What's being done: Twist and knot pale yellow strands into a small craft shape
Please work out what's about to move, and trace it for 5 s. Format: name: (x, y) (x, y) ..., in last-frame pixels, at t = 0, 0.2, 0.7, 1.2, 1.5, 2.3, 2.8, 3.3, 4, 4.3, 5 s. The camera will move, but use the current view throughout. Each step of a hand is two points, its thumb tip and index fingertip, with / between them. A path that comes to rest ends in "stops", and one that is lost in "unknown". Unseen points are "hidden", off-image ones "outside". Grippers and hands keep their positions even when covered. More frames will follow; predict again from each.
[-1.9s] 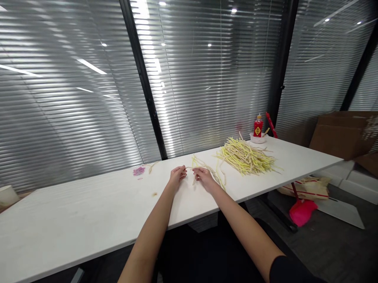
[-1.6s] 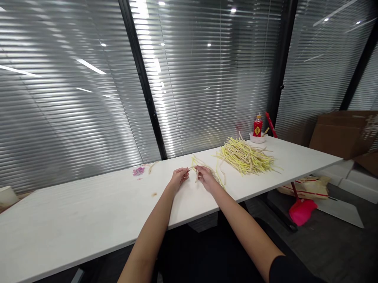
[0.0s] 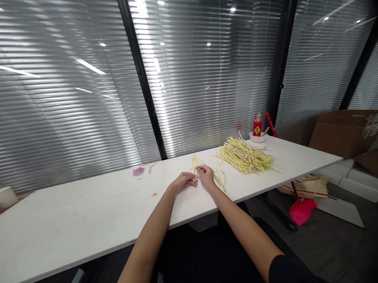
pale yellow folded strand: (196, 175) (196, 175) (197, 175) (197, 175) (197, 175) (196, 172) (196, 173) (189, 165) hidden hidden (172, 176)
left hand: (195, 175)/(195, 179) (195, 175)/(195, 179) (196, 177)/(197, 180) (196, 177)/(197, 179) (196, 177)/(195, 178) (196, 173)/(195, 176) (196, 175)/(196, 177) (187, 166)/(187, 167) (187, 167)/(184, 162) (188, 168)/(186, 163) (189, 169)/(188, 165)

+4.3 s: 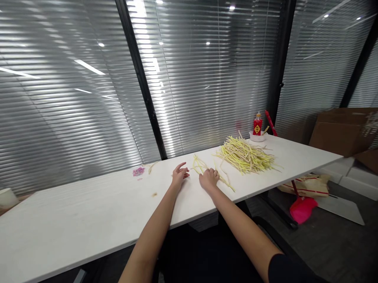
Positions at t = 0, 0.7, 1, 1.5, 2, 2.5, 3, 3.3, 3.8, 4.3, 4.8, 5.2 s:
pale yellow strand: (205, 165) (202, 161) (198, 162) (189, 170) (188, 159) (194, 166) (194, 168) (194, 168) (190, 172) (189, 171) (189, 170) (185, 169)
left hand: (188, 168)/(186, 163) (189, 169)/(188, 165) (188, 167)/(188, 165) (183, 165)/(183, 164) (181, 166)/(180, 163) (192, 170)/(192, 168) (192, 169)/(193, 169) (186, 166)/(186, 164) (183, 165)/(184, 164) (183, 164)/(176, 159) (193, 170)/(192, 164) (185, 165)/(190, 163)
right hand: (202, 174)/(206, 172) (203, 170)/(204, 160) (201, 169)/(202, 160) (193, 178)/(188, 176) (196, 174)/(192, 171) (196, 174)/(192, 167) (196, 172)/(194, 172) (196, 173)/(194, 174) (192, 177)/(197, 177) (193, 176)/(196, 178) (192, 173)/(193, 176) (189, 177)/(187, 179)

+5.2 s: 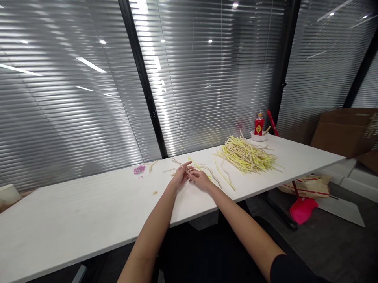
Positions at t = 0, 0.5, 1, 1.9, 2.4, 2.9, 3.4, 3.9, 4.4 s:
pale yellow strand: (185, 168) (186, 168) (187, 169) (186, 173) (186, 173) (187, 173) (190, 172) stops
left hand: (185, 164)/(191, 162) (184, 163)/(186, 164) (182, 162)/(183, 163) (179, 162)/(181, 164) (176, 160)/(180, 163) (177, 161)/(178, 163) (184, 162)/(187, 164) (190, 167)/(194, 170) (193, 169)/(192, 175)
right hand: (189, 176)/(187, 177) (190, 173)/(188, 174) (191, 174)/(189, 170) (189, 178)/(188, 178) (190, 178)/(190, 179) (191, 175)/(191, 176) (193, 171)/(193, 171) (192, 173)/(191, 170) (192, 174)/(196, 172)

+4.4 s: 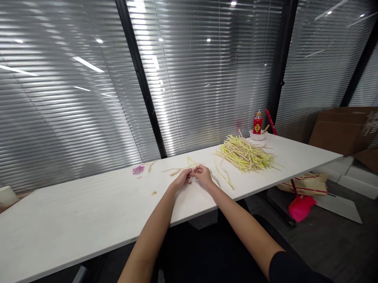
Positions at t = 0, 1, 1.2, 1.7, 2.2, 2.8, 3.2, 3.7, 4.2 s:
left hand: (192, 169)/(191, 175) (196, 171)/(194, 177) (194, 168)/(196, 174) (186, 163)/(191, 166) (186, 163)/(190, 166) (183, 164)/(185, 169) (181, 162)/(183, 167) (184, 162)/(186, 168) (184, 162)/(187, 168)
right hand: (191, 174)/(195, 171) (194, 173)/(197, 174) (192, 173)/(199, 175) (189, 174)/(191, 173) (191, 174)/(189, 169) (189, 175)/(184, 172) (188, 173)/(186, 174) (188, 176)/(189, 178) (188, 175)/(188, 174)

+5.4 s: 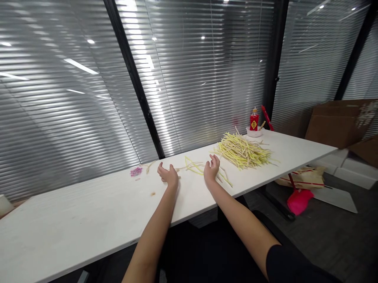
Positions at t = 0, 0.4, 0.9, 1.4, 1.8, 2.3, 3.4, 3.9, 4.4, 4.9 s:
long pale yellow strand: (223, 177) (222, 176) (220, 174) (196, 154) (187, 164) (188, 165) stops
left hand: (170, 165)/(163, 163) (175, 167)/(168, 165) (175, 167)/(170, 165) (182, 165)/(179, 162) (186, 163)/(186, 164) (184, 164)/(185, 163) (189, 165)/(190, 166) stops
right hand: (209, 162)/(210, 156) (213, 164)/(223, 161) (210, 164)/(216, 161) (198, 167)/(199, 158) (192, 174)/(186, 165) (191, 168)/(190, 167) (192, 167)/(191, 167) (190, 168)/(189, 168) (191, 167)/(191, 167) (191, 166)/(192, 165)

